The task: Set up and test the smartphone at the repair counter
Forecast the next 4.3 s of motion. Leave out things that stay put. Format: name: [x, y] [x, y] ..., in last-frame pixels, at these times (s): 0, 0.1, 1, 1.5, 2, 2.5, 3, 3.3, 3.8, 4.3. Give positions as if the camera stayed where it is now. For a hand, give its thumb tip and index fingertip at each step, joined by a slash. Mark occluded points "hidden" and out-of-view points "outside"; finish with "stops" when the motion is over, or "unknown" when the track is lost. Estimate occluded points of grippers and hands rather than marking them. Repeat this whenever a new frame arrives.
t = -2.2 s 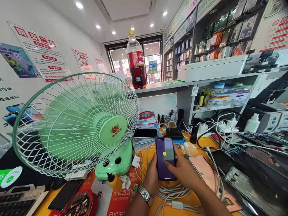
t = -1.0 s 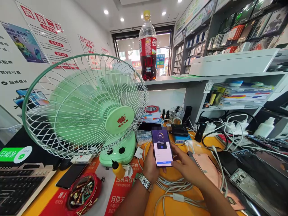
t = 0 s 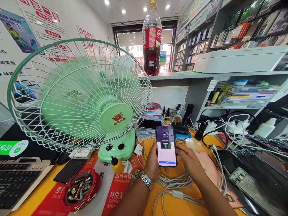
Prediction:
left hand: [156, 141]/[170, 146] [156, 141]/[170, 146] [156, 139]/[175, 145] stops

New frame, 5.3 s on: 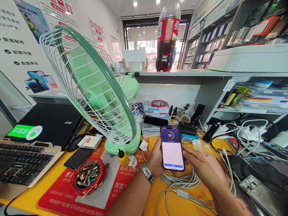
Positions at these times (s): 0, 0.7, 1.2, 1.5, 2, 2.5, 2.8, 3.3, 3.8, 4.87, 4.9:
left hand: [161, 136]/[185, 146] [164, 138]/[181, 142] [165, 140]/[178, 141] [164, 139]/[177, 141] [165, 140]/[177, 141] [165, 140]/[177, 143] [165, 140]/[177, 142] [170, 144]/[174, 139] [172, 146]/[173, 139] [166, 141]/[175, 142] [166, 141]/[175, 142]
right hand: [181, 151]/[173, 145] [183, 148]/[177, 143] [184, 147]/[176, 140] stops

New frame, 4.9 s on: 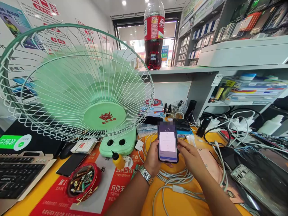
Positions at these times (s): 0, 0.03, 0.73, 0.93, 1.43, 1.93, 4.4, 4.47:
left hand: [160, 139]/[169, 139] [160, 139]/[169, 139] [163, 141]/[168, 138] [160, 140]/[168, 138] [166, 145]/[168, 138] [160, 139]/[169, 139] [159, 135]/[160, 136] [159, 135]/[159, 138]
right hand: [176, 145]/[169, 138] [176, 145]/[169, 138] [176, 145]/[169, 138] [176, 145]/[170, 138] [176, 145]/[169, 138] [176, 145]/[169, 138] [180, 141]/[177, 143] [180, 141]/[176, 143]

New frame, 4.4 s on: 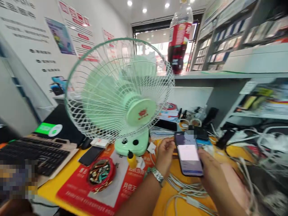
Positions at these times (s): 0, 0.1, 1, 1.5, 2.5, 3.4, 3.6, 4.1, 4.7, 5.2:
black smartphone with lit screen: [189, 154] [189, 155] [188, 156] [189, 157] [189, 155] [188, 150] [189, 152] [182, 146] [182, 146] [181, 149]
left hand: [175, 141]/[175, 142] [175, 141]/[174, 144] [177, 142]/[175, 144] [177, 143]/[176, 143] [178, 143]/[175, 145] [182, 151]/[183, 142] [183, 152]/[185, 142] [175, 144]/[175, 137] [175, 144]/[175, 137] [175, 146]/[179, 144]
right hand: [198, 151]/[194, 153] [199, 151]/[194, 152] [197, 151]/[192, 150] [196, 151]/[192, 150] [196, 151]/[191, 149] [196, 150]/[193, 145] [195, 152]/[193, 140] [185, 160]/[186, 140] [185, 160]/[186, 141] [183, 162]/[182, 146]

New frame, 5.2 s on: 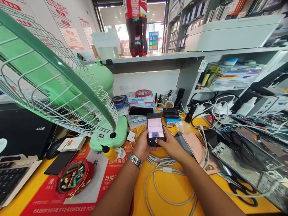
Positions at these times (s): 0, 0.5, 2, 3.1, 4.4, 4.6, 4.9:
left hand: [150, 129]/[154, 126] [151, 129]/[154, 125] [148, 127]/[151, 120] [148, 129]/[151, 120] [146, 127]/[150, 122] unknown
right hand: [158, 140]/[157, 127] [158, 140]/[157, 127] [163, 136]/[157, 122] [165, 131]/[160, 124] [157, 140]/[157, 123] stops

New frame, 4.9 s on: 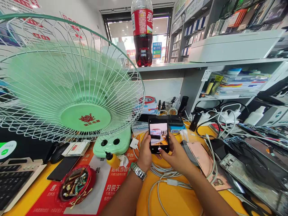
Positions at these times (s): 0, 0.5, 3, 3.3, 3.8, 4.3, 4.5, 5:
black smartphone with lit screen: [159, 135] [158, 135] [160, 136] [164, 138] stops
left hand: [150, 135]/[154, 130] [151, 134]/[155, 128] [152, 135]/[157, 130] [155, 137]/[161, 132] stops

